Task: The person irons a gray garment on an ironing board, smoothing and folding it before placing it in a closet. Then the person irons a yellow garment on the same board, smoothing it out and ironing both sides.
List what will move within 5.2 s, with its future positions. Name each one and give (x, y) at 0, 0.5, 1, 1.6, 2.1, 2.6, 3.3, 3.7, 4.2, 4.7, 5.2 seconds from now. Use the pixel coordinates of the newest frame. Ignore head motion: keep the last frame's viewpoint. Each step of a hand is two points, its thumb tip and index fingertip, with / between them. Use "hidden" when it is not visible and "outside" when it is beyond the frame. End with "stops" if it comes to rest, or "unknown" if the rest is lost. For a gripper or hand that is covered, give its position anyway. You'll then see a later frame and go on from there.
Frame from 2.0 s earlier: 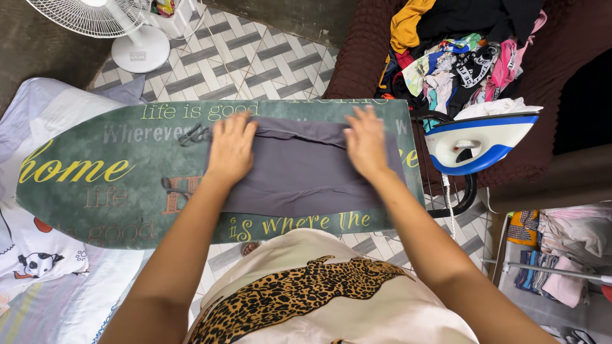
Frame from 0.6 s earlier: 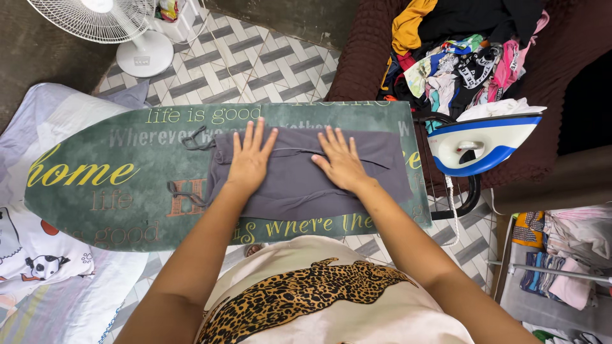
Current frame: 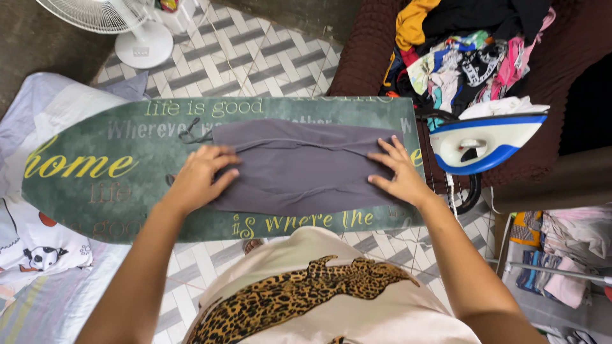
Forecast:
gray strappy top: (304, 168) (304, 163) (305, 163) (312, 165) (306, 169) (304, 170) (255, 169) (271, 165) (355, 217) (563, 303) outside
left hand: (233, 178)/(234, 160) (217, 176)/(215, 171) (254, 175)/(249, 156) (273, 186)/(249, 150) (312, 185)/(296, 145) (319, 181)/(308, 147) (232, 164)/(223, 143) (293, 227)/(297, 180) (352, 217)/(360, 200) (526, 232)/(528, 237) outside
right hand: (372, 182)/(371, 158) (387, 157)/(387, 154) (356, 164)/(367, 144) (379, 165)/(380, 156) (382, 156)/(398, 157) (368, 144)/(371, 139) (271, 179)/(274, 151) (311, 185)/(331, 170) (419, 219)/(412, 201) (586, 305)/(580, 280) outside

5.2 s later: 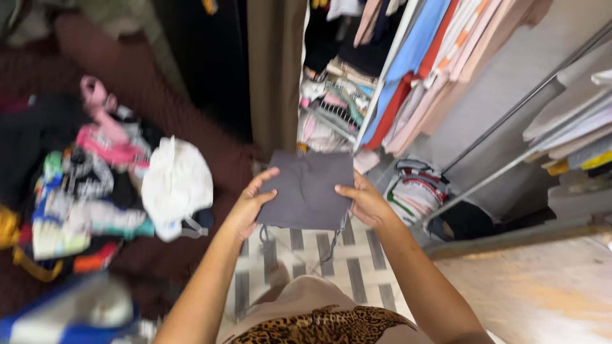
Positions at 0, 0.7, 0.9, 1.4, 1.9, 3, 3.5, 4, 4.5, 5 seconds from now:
gray strappy top: (308, 190) (403, 48) (433, 1) (546, 9) outside outside outside hidden hidden hidden
left hand: (274, 194)/(277, 172) (377, 63)/(382, 32) (404, 23)/outside (509, 23)/(536, 4) (603, 16)/outside outside (201, 211)/(190, 219) (203, 176)/(203, 178) (198, 161)/(196, 160) (184, 153)/(181, 152)
right hand: (337, 190)/(334, 169) (444, 53)/(463, 26) (477, 17)/outside (585, 22)/outside outside (387, 255)/(402, 292) (194, 209)/(186, 217) (218, 162)/(214, 166) (218, 139)/(214, 143) (174, 138)/(169, 140)

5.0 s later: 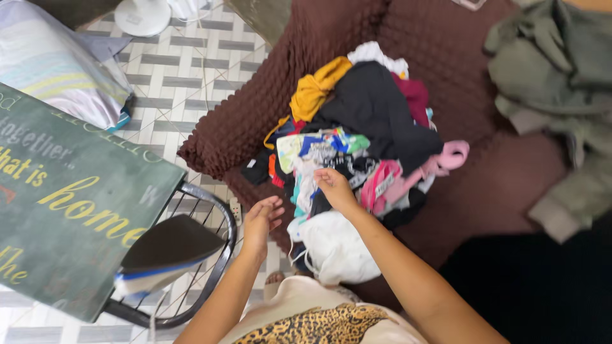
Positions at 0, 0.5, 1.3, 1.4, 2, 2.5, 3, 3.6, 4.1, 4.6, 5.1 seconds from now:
yellow short-sleeved shirt: (317, 89) (317, 89) (317, 89) (338, 92) (353, 169) (242, 303) outside outside (92, 138) (76, 126) (91, 118)
left hand: (268, 205)/(275, 199) (302, 196)/(310, 194) (301, 209)/(308, 205) (302, 209)/(310, 206) (291, 175)/(311, 168) (241, 294)/(263, 278) outside outside (74, 207)/(81, 208) (55, 106)/(44, 93) (65, 107)/(61, 107)
right hand: (317, 180)/(315, 173) (315, 139)/(314, 123) (316, 141)/(320, 127) (318, 120)/(317, 115) (423, 152)/(407, 151) (298, 222)/(296, 196) (100, 262)/(95, 263) (74, 142)/(58, 117) (196, 137)/(204, 126) (145, 166)/(164, 142) (206, 164)/(217, 168)

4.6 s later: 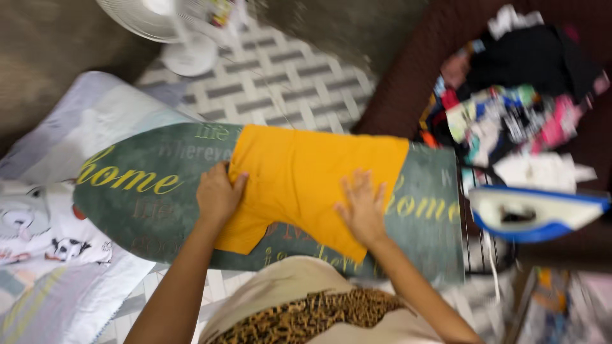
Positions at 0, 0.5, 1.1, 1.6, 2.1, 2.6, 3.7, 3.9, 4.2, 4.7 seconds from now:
yellow short-sleeved shirt: (308, 186) (312, 174) (319, 176) (316, 191) (318, 190) (326, 178) (331, 178) (329, 178) (319, 183) (328, 198)
left hand: (245, 173)/(228, 163) (248, 171)/(237, 172) (235, 188)/(233, 197) (234, 235)/(220, 245) (271, 134)/(269, 121) (283, 130)/(273, 104) (305, 177)/(304, 158) (279, 192)/(273, 171) (239, 208)/(227, 209) (242, 230)/(233, 214)
right hand: (336, 206)/(349, 177) (394, 187)/(401, 188) (421, 200)/(423, 203) (390, 238)/(397, 244) (399, 151)/(408, 152) (417, 124)/(420, 126) (405, 189)/(420, 183) (391, 227)/(417, 208) (392, 215)/(405, 217) (409, 234)/(417, 224)

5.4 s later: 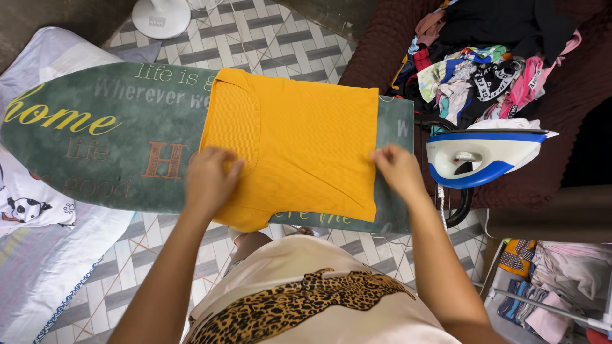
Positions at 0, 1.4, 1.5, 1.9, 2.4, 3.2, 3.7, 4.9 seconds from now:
yellow short-sleeved shirt: (295, 148) (287, 139) (288, 140) (290, 141) (288, 131) (288, 131) (288, 131) (304, 141)
blue and white iron: (480, 158) (480, 158) (480, 158) (480, 158) (480, 158) (480, 158) (451, 103) (322, 186)
left hand: (240, 164)/(230, 159) (235, 73)/(234, 62) (238, 74)/(240, 67) (226, 71)/(225, 57) (260, 112)/(254, 88) (350, 180)/(346, 141) (356, 190)/(358, 155) (228, 168)/(221, 171)
right hand: (374, 155)/(382, 156) (372, 88)/(379, 84) (369, 87)/(378, 81) (381, 87)/(390, 79) (314, 126)/(319, 106) (431, 167)/(457, 173) (438, 127)/(460, 120) (316, 177)/(322, 172)

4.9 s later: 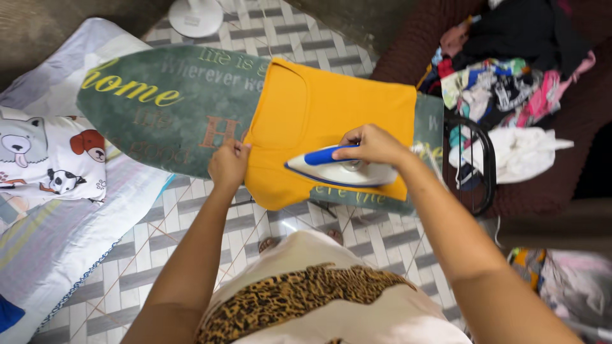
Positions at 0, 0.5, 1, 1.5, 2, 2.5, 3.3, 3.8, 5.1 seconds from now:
yellow short-sleeved shirt: (325, 124) (316, 121) (313, 116) (315, 116) (296, 134) (314, 131) (314, 127) (309, 126) (315, 121)
blue and white iron: (342, 166) (297, 171) (283, 168) (290, 166) (343, 155) (380, 192) (357, 176) (335, 169) (277, 165)
left hand: (249, 147)/(241, 150) (235, 162)/(232, 160) (229, 162)/(228, 163) (227, 163)/(228, 163) (236, 153)/(220, 161) (224, 148)/(218, 156) stops
right hand: (336, 158)/(342, 154) (289, 162)/(299, 154) (268, 156)/(281, 149) (280, 154)/(290, 147) (347, 133)/(347, 135) (377, 184)/(381, 179) (348, 167)/(357, 163) (328, 158)/(338, 155) (262, 156)/(279, 154)

